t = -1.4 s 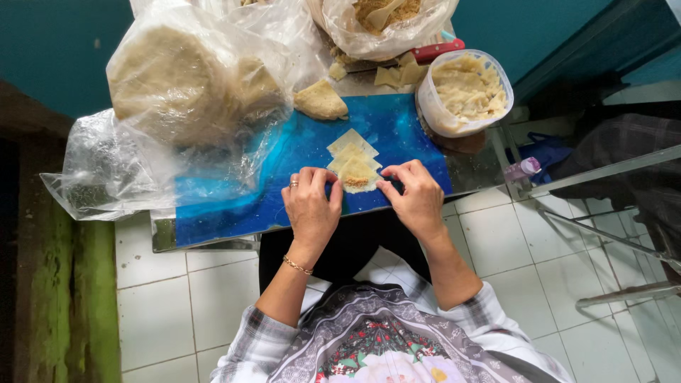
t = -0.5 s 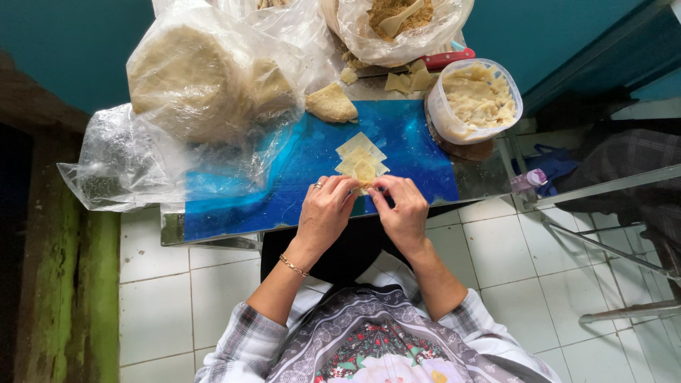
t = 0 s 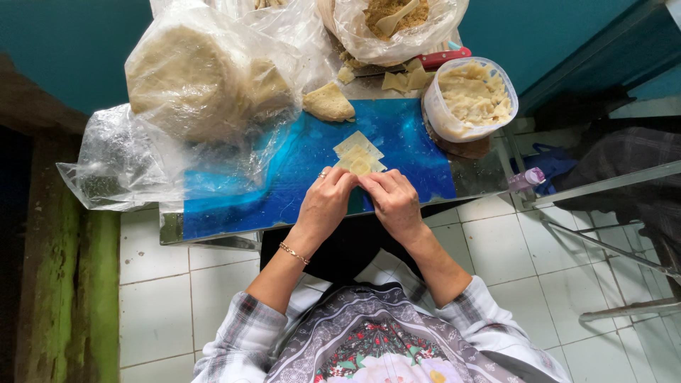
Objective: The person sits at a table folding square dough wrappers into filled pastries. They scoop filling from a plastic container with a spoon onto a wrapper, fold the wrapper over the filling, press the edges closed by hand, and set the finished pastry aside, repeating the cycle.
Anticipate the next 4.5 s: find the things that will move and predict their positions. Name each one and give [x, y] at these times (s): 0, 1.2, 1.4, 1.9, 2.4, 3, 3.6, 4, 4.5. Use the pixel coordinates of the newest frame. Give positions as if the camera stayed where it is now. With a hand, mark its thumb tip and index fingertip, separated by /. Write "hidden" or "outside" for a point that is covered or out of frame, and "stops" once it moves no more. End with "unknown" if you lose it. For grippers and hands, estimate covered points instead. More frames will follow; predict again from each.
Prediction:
thin dough wrapper: [361, 170] [361, 194] [362, 193] [361, 192] [365, 194] [365, 194] [362, 190] [360, 191] [362, 197]
left hand: [350, 186]/[354, 182] [360, 207]/[355, 205] [361, 201]/[353, 203] [361, 205]/[362, 200] [360, 202]/[359, 201] [357, 203]/[359, 201] [360, 199]/[359, 197] [355, 196]/[355, 193] [355, 198]/[352, 197]
right hand: [369, 189]/[361, 176] [366, 202]/[367, 198] [364, 201]/[373, 198] [366, 193]/[369, 190] [465, 135]/[466, 124] [394, 188]/[368, 180] [368, 204]/[370, 196] [373, 200]/[367, 188] [368, 205]/[372, 198]

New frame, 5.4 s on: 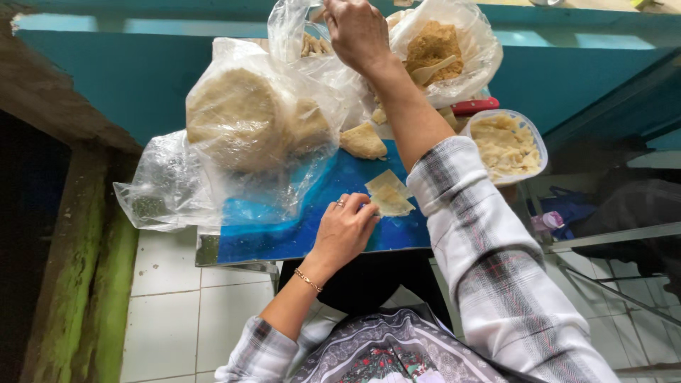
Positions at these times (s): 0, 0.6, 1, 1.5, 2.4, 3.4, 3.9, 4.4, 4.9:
cream plastic spoon: [431, 70] [421, 79] [428, 67] [410, 79] [398, 193] [434, 92] [431, 74] stops
left hand: [378, 220]/[374, 211] [371, 220]/[370, 212] [369, 220]/[368, 212] [367, 219]/[366, 211] [367, 209]/[373, 198] [367, 215]/[377, 200] [366, 205]/[358, 201] [365, 204]/[358, 201] [375, 204]/[371, 197]
right hand: [324, 9]/[324, 5] [432, 73]/[429, 75] [442, 56]/[438, 57] [424, 62]/[420, 69] [412, 186]/[408, 184] [458, 95]/[449, 97] [425, 129]/[424, 128] [400, 203]/[405, 201] [397, 199]/[398, 193]

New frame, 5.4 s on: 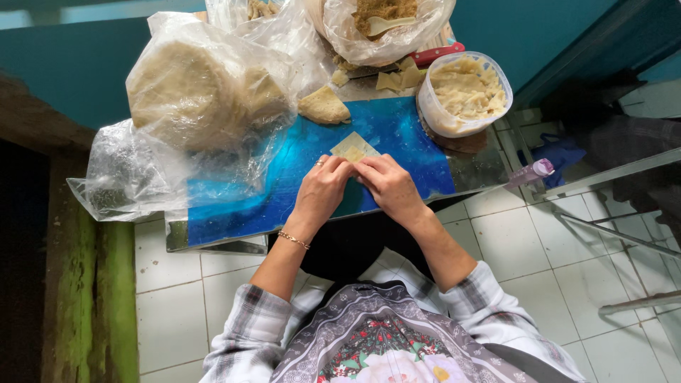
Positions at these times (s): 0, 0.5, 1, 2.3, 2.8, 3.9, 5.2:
thin dough wrapper: [354, 159] [353, 182] [354, 180] [360, 182] [360, 186] [361, 186] hidden
left hand: [347, 174]/[352, 171] [346, 194]/[346, 192] [347, 184]/[340, 181] [354, 184]/[353, 185] [355, 188]/[354, 189] [353, 187]/[354, 188] [356, 167]/[345, 168]
right hand: [359, 179]/[356, 165] [357, 202]/[355, 192] [356, 196]/[357, 188] [376, 182]/[359, 171] [435, 136]/[449, 112] [389, 181]/[363, 176] [427, 130]/[443, 104]

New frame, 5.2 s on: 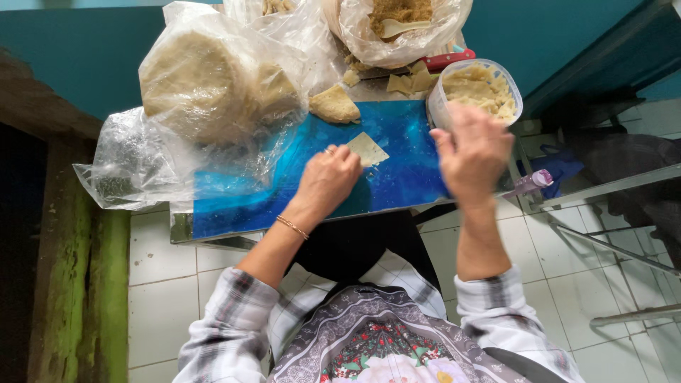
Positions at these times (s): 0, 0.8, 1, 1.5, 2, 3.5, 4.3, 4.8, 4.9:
cream plastic spoon: [402, 27] [402, 27] [402, 27] [402, 27] [402, 27] [402, 27] [409, 20] [391, 35] [386, 39]
left hand: [362, 167]/[351, 168] [272, 31]/[282, 12] [337, 132]/[341, 126] [342, 167]/[351, 157] [338, 175]/[352, 155] [339, 179]/[354, 156] [340, 180]/[351, 159] stops
right hand: [435, 134]/[453, 109] [387, 152]/[365, 137] [399, 153]/[369, 140] [466, 132]/[476, 124] [470, 136]/[476, 131] [426, 72]/[417, 61] [421, 10]/[425, 15] [403, 23]/[404, 30] [400, 23]/[401, 33]

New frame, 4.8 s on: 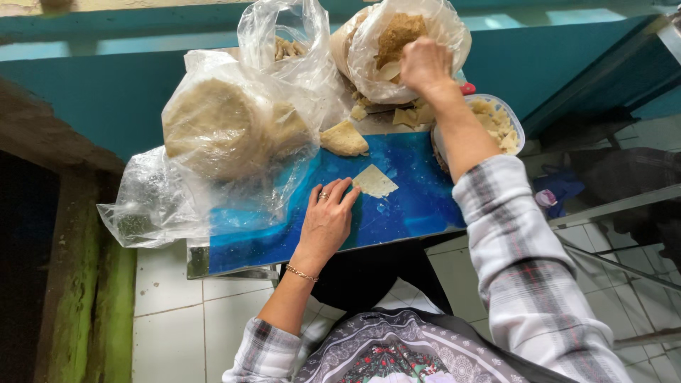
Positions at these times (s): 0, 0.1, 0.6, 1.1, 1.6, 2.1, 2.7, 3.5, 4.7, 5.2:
thin dough wrapper: [375, 182] [375, 182] [375, 182] [375, 182] [375, 182] [375, 182] [375, 182] [369, 181] [368, 210] [369, 210]
cream plastic spoon: [393, 70] [388, 73] [414, 78] [383, 173] [383, 176] [412, 50] [405, 66] stops
left hand: [346, 208]/[357, 188] [346, 207]/[356, 188] [344, 207]/[354, 189] [351, 190]/[366, 174] [352, 194]/[366, 181] [345, 189]/[350, 182] [355, 180]/[349, 177] [359, 193]/[359, 181] [359, 210]/[355, 208] [363, 208]/[359, 209]
right hand: [404, 59]/[405, 65] [401, 59]/[402, 67] [433, 74]/[431, 73] [392, 171]/[392, 166] [396, 174]/[393, 169] [429, 50]/[430, 49] [390, 188]/[399, 183] [372, 198]/[374, 171] [370, 229]/[370, 219] [370, 209]/[371, 205]

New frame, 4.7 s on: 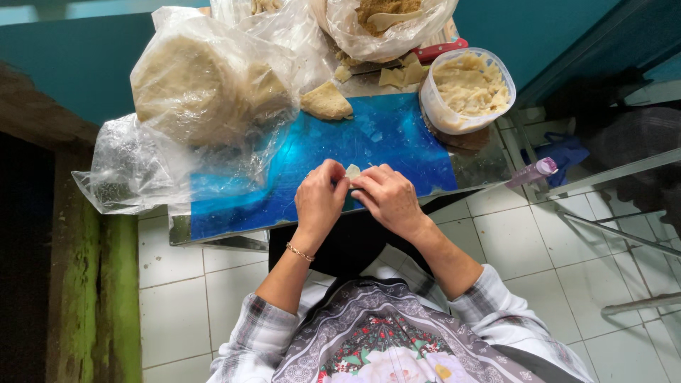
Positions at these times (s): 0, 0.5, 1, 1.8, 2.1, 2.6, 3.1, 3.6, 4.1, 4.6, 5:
small stack of dough wrappers: hidden hidden hidden hidden hidden hidden [330, 90] [367, 76] [341, 156] [315, 172] [318, 174]
thin dough wrapper: hidden hidden hidden hidden hidden hidden hidden hidden hidden [365, 119] [347, 141]
left hand: [347, 178]/[343, 175] [352, 176]/[347, 177] [351, 181]/[347, 182] [342, 165]/[347, 157] [327, 164]/[335, 157] [333, 165]/[339, 160] [330, 131]/[334, 104] [328, 129]/[331, 105] [334, 153]/[339, 154] [299, 177]/[310, 173] [303, 180]/[312, 174]
right hand: [358, 196]/[358, 186] [357, 176]/[359, 172] [356, 178]/[360, 174] [357, 189]/[357, 163] [348, 105]/[345, 92] [325, 106]/[333, 91] [336, 91]/[336, 86] [376, 65]/[374, 64] [348, 161]/[350, 155] [373, 134]/[366, 125] [369, 157]/[349, 136]

